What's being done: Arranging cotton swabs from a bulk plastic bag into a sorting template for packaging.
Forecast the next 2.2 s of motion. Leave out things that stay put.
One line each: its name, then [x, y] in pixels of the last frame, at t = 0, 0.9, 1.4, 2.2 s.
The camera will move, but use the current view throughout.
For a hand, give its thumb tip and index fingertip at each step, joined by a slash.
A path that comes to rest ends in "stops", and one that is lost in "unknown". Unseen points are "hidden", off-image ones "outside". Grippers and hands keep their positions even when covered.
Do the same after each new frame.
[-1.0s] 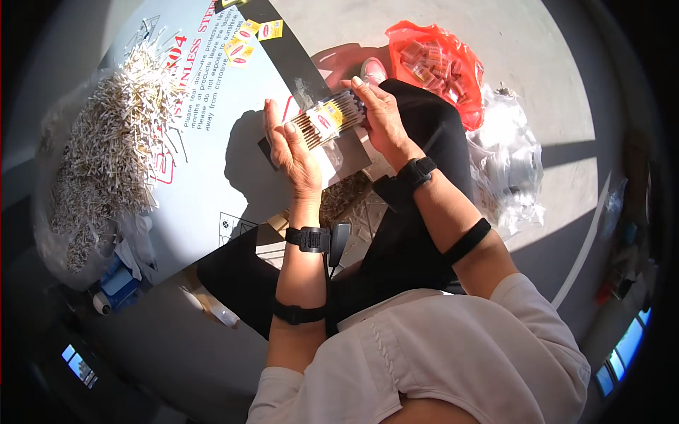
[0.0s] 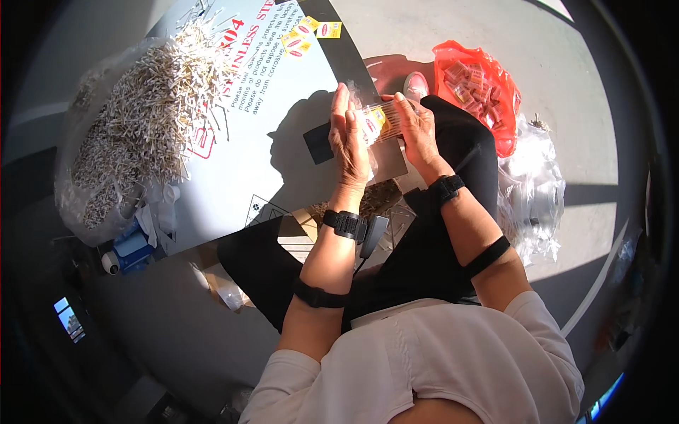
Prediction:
small bunch of loose cotton swabs: hidden hidden [237, 115] [264, 134]
left hand: [346, 112]/[334, 88] [267, 149]/[255, 143] [239, 127]/[235, 125] [245, 164]/[238, 158]
right hand: [396, 96]/[381, 100] [298, 156]/[286, 137] [297, 152]/[295, 146] [291, 158]/[284, 139]

